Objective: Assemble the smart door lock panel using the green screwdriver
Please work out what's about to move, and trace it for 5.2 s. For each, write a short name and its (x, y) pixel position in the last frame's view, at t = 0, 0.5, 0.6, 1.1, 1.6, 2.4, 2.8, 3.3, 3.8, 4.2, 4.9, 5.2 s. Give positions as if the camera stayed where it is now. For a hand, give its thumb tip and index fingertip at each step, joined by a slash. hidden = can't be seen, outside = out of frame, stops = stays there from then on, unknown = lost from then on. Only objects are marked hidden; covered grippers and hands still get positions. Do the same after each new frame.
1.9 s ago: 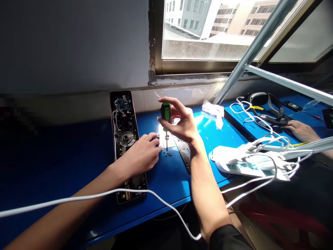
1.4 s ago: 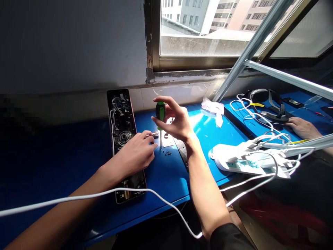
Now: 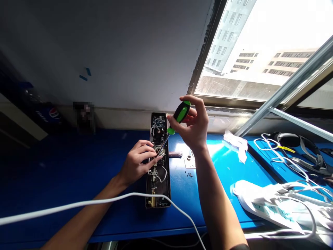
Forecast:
green and black screwdriver: (173, 127) (180, 135) (180, 136) (160, 132) (169, 138) (172, 143) (176, 144) (183, 144) (179, 143) (187, 143) (173, 144) (172, 144)
left hand: (160, 157)/(159, 158) (163, 162)/(161, 164) (163, 163)/(161, 164) (162, 160)/(157, 164) (166, 165)/(164, 164) (166, 166)/(165, 158) (164, 164)/(165, 157) (164, 163)/(164, 163) (166, 164)/(164, 166) (166, 162)/(165, 159) (165, 164)/(164, 156) (155, 153)/(157, 148)
right hand: (169, 119)/(179, 102) (177, 127)/(190, 114) (177, 128)/(190, 114) (145, 129)/(149, 110) (166, 139)/(171, 114) (164, 145)/(169, 131) (166, 145)/(176, 130) (175, 143)/(193, 126) (174, 146)/(186, 122) (180, 145)/(200, 125) (166, 147)/(174, 130) (173, 144)/(177, 128)

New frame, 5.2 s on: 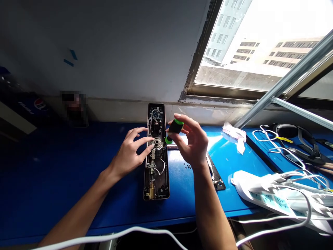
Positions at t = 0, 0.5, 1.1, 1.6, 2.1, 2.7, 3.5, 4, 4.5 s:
green and black screwdriver: (171, 135) (174, 138) (172, 138) (172, 137) (177, 134) (184, 138) (191, 136) (188, 136) (163, 127)
left hand: (153, 146)/(155, 140) (154, 148)/(156, 148) (156, 151)/(160, 150) (159, 153)/(163, 151) (160, 153)/(165, 148) (168, 167)/(173, 159) (166, 164)/(165, 165) (164, 162)/(164, 164) (155, 153)/(154, 148)
right hand: (172, 135)/(176, 117) (176, 134)/(176, 120) (172, 137)/(175, 120) (170, 137)/(173, 119) (169, 135)/(176, 115) (179, 135)/(177, 123) (192, 125)/(207, 113) (186, 130)/(202, 109) (160, 134)/(170, 107)

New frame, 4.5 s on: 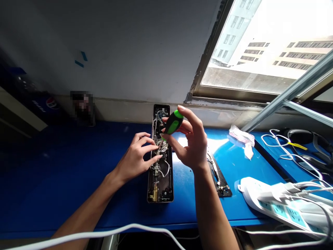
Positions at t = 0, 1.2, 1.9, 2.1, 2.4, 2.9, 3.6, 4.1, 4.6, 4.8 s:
green and black screwdriver: (170, 129) (160, 132) (160, 134) (156, 132) (158, 130) (160, 130) (158, 129) (157, 133) (157, 135) (160, 133)
left hand: (159, 154)/(159, 150) (154, 155)/(156, 149) (152, 152)/(156, 149) (153, 152)/(156, 149) stops
right hand: (166, 136)/(178, 109) (158, 133)/(159, 115) (160, 132)/(159, 116) (169, 125)/(155, 106) (167, 125)/(160, 105) (170, 125)/(162, 103) (167, 126)/(155, 105) (157, 134)/(148, 114) (154, 140)/(144, 123) (155, 138)/(150, 121)

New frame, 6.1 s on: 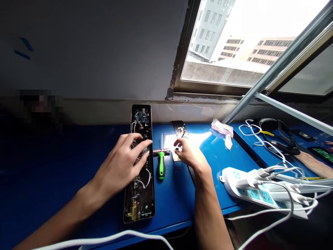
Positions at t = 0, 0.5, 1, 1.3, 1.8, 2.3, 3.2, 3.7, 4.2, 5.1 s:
small square metal plate: (176, 153) (177, 153) (149, 156) (141, 158) stops
white wrapped connector cable: (184, 133) (184, 133) (184, 133) (184, 133) (184, 133) (183, 136) (175, 134) (173, 141) (166, 142) (162, 146)
left hand: (147, 152)/(151, 141) (160, 156)/(164, 152) (131, 145)/(134, 135) (132, 146)/(133, 135) (128, 145)/(133, 132) (165, 142)/(170, 141) (147, 113)/(150, 109) (144, 111)/(147, 107) (142, 119)/(136, 102) (143, 118)/(136, 104)
right hand: (177, 151)/(174, 147) (178, 149)/(175, 148) (149, 150)/(146, 148) (139, 153)/(137, 151) (138, 154)/(136, 151) (177, 137)/(176, 135) (159, 108)/(155, 101) (147, 115)/(140, 114) (150, 117)/(145, 117) (151, 120)/(146, 119)

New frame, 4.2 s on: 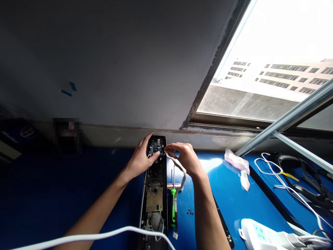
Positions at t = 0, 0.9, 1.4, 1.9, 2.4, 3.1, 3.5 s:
white wrapped connector cable: (183, 183) (177, 187) (176, 186) (178, 187) (179, 188) (175, 192) (199, 204)
long black back plate: (217, 208) (217, 208) (217, 208) (217, 208) (217, 208) (217, 208) (208, 194)
left hand: (159, 152)/(153, 133) (159, 151)/(154, 134) (159, 148)/(153, 133) (159, 149)/(154, 133) (159, 150)/(154, 133) (176, 182)/(181, 184) (191, 184)/(192, 172)
right hand: (167, 152)/(163, 152) (168, 155)/(164, 154) (168, 156)/(161, 154) (167, 157)/(161, 157) (167, 156)/(161, 155) (176, 176)/(181, 177) (198, 189)/(207, 180)

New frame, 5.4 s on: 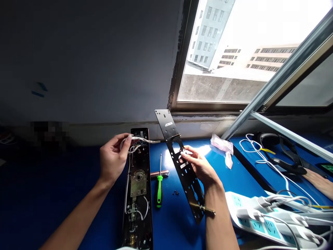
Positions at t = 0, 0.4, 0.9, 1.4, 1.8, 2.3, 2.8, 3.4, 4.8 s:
green and black screwdriver: (160, 184) (160, 184) (160, 184) (160, 184) (160, 184) (160, 184) (160, 184) (160, 184) (175, 147)
white wrapped connector cable: (145, 140) (161, 152) (141, 179) (133, 185) (168, 169) (170, 169) (170, 170) (172, 170) (152, 198)
long black back plate: hidden (156, 160) (131, 169) (127, 172) (129, 182) (132, 184) (132, 184) (133, 183) (136, 190)
left hand: (134, 138)/(133, 136) (141, 142)/(141, 141) (118, 147)/(126, 156) (132, 152)/(130, 159) (135, 159)/(131, 166) (136, 161)/(126, 170) (140, 156)/(143, 154) (140, 155)/(143, 152) (149, 160)/(155, 156)

